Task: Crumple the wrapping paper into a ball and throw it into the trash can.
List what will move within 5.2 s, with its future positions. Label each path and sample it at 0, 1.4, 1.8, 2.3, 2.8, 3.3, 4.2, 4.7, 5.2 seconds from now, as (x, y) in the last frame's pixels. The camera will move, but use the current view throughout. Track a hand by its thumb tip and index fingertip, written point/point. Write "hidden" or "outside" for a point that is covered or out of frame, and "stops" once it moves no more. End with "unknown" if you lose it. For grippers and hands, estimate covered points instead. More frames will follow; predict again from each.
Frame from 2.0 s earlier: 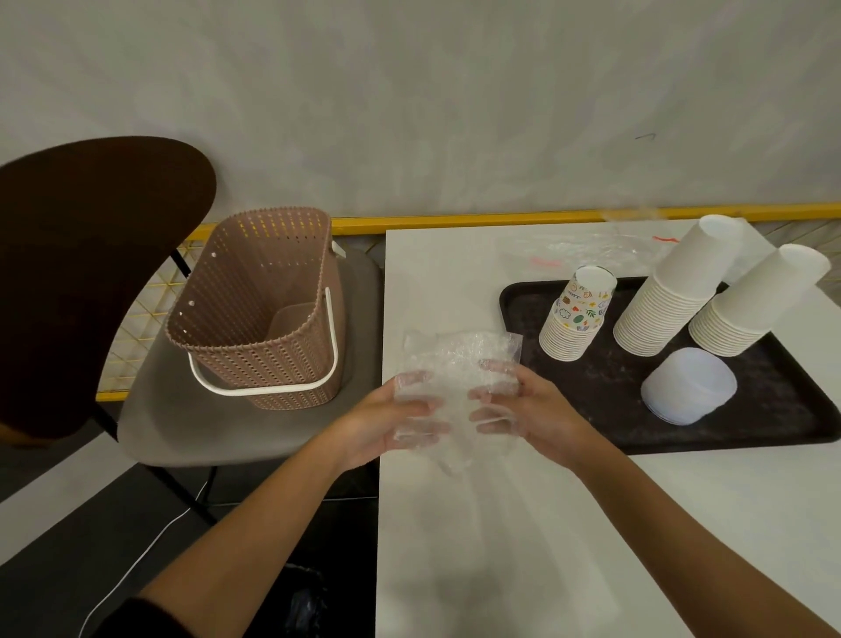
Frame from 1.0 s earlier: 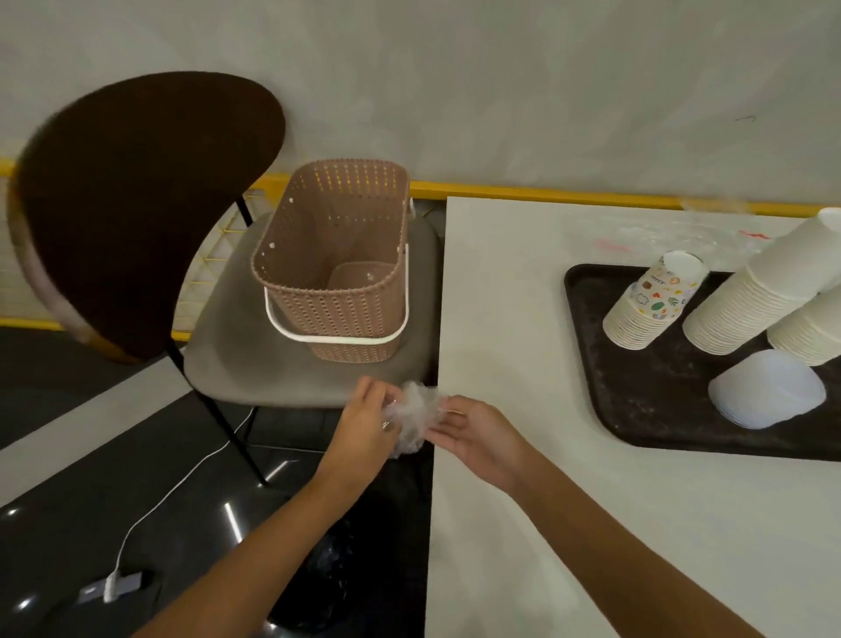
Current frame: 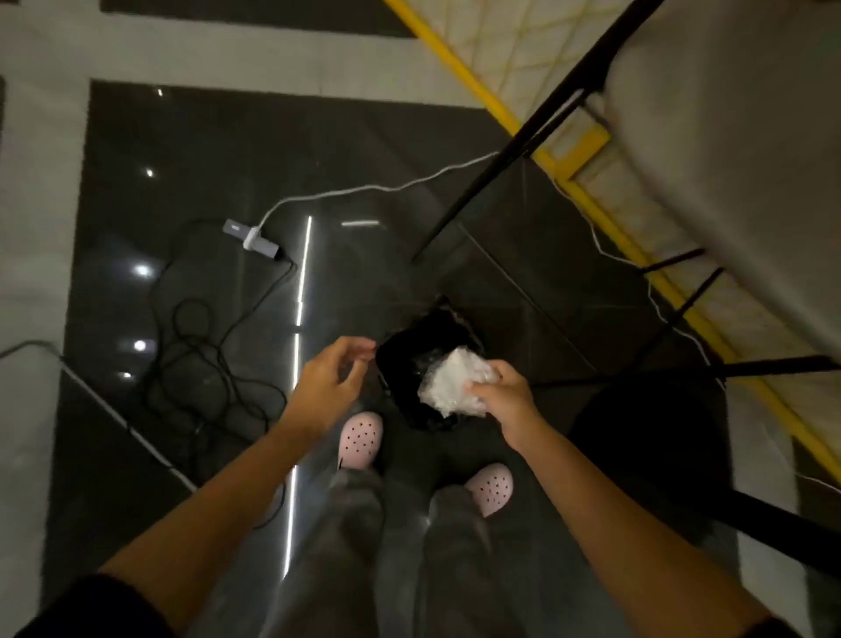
clear plastic wrapper: (456, 383) (429, 367) stops
left hand: (356, 362)/(372, 349) (397, 342)/(395, 337) (423, 308)/(435, 295) outside unknown
right hand: (467, 385)/(470, 367) (448, 367)/(445, 357) (479, 330)/(475, 307) outside unknown

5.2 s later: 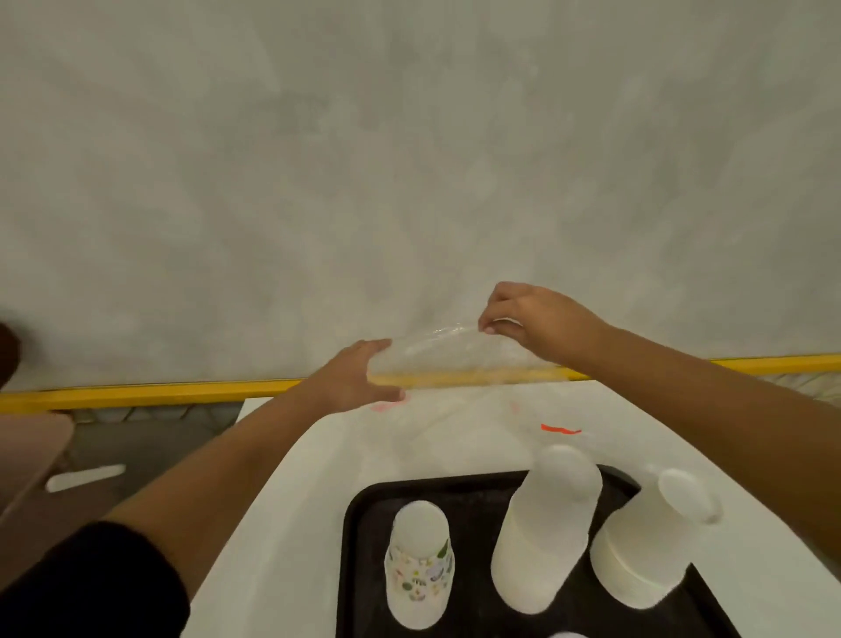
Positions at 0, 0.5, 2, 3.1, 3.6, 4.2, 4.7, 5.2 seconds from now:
clear plastic sleeve with pink mark: (440, 368) (321, 342) outside outside outside outside outside outside
left hand: (405, 393)/(390, 336) (284, 354)/(278, 358) outside outside unknown
right hand: (480, 319)/(472, 320) (425, 230)/(464, 146) outside outside unknown

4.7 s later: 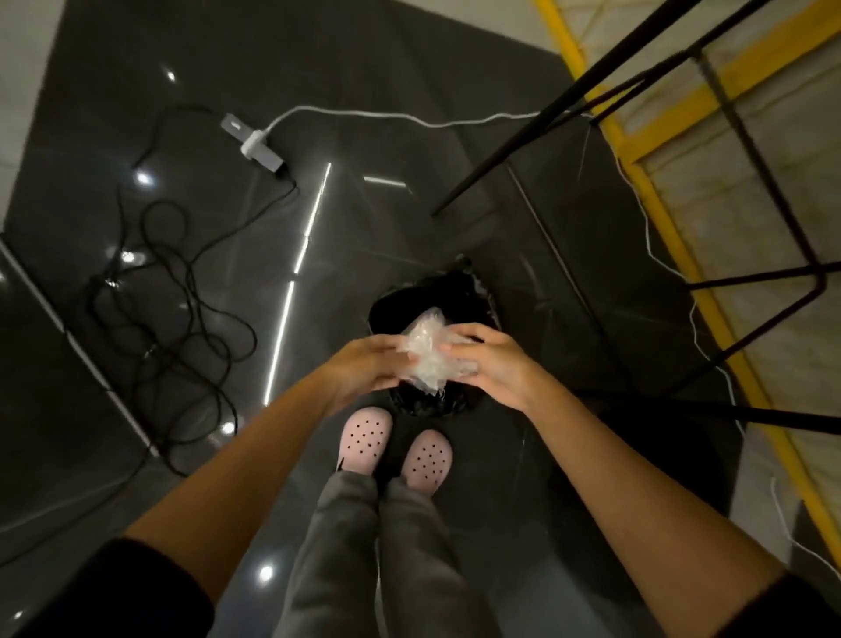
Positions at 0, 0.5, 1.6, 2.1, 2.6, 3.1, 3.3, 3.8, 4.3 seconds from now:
clear plastic sleeve with pink mark: (428, 351) (416, 338) (424, 348) (424, 348) (424, 348) hidden hidden hidden hidden
left hand: (416, 357)/(419, 345) (374, 311)/(374, 294) (369, 329)/(380, 311) unknown
right hand: (440, 348)/(440, 334) (421, 333)/(419, 327) (446, 314)/(439, 307) unknown

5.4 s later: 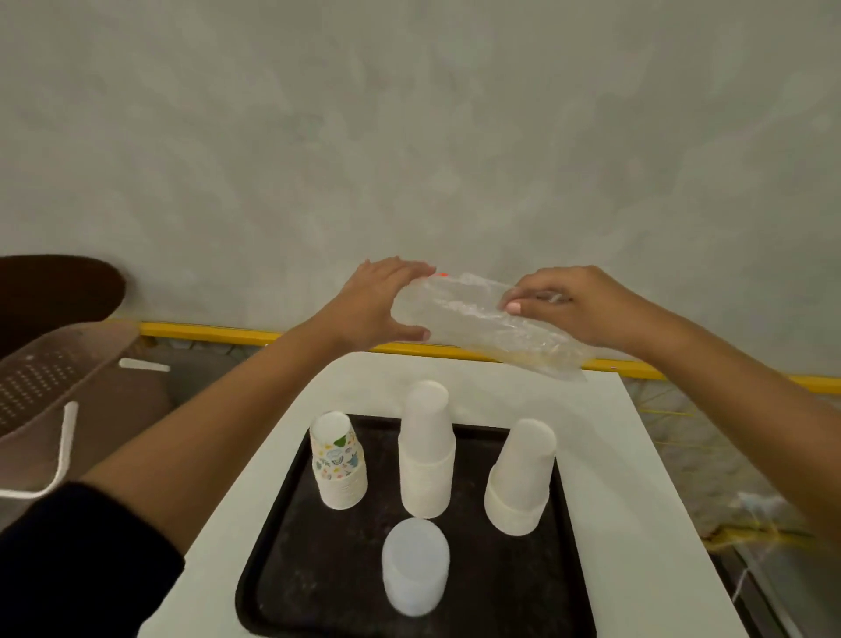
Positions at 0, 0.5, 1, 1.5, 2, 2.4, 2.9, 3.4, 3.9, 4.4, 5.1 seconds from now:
clear plastic sleeve with orange tape: (484, 320) (322, 354) (193, 492) (136, 572) (140, 616) (116, 617) outside outside outside outside outside
left hand: (429, 329)/(431, 263) (206, 377)/(210, 383) (15, 568)/(38, 573) outside/(22, 619) outside/(39, 627) outside/(18, 637) outside outside outside outside outside
right hand: (504, 305)/(493, 308) (425, 285)/(401, 310) (80, 523)/(112, 497) (48, 609)/(2, 595) (71, 598)/(99, 560) outside outside outside outside outside outside

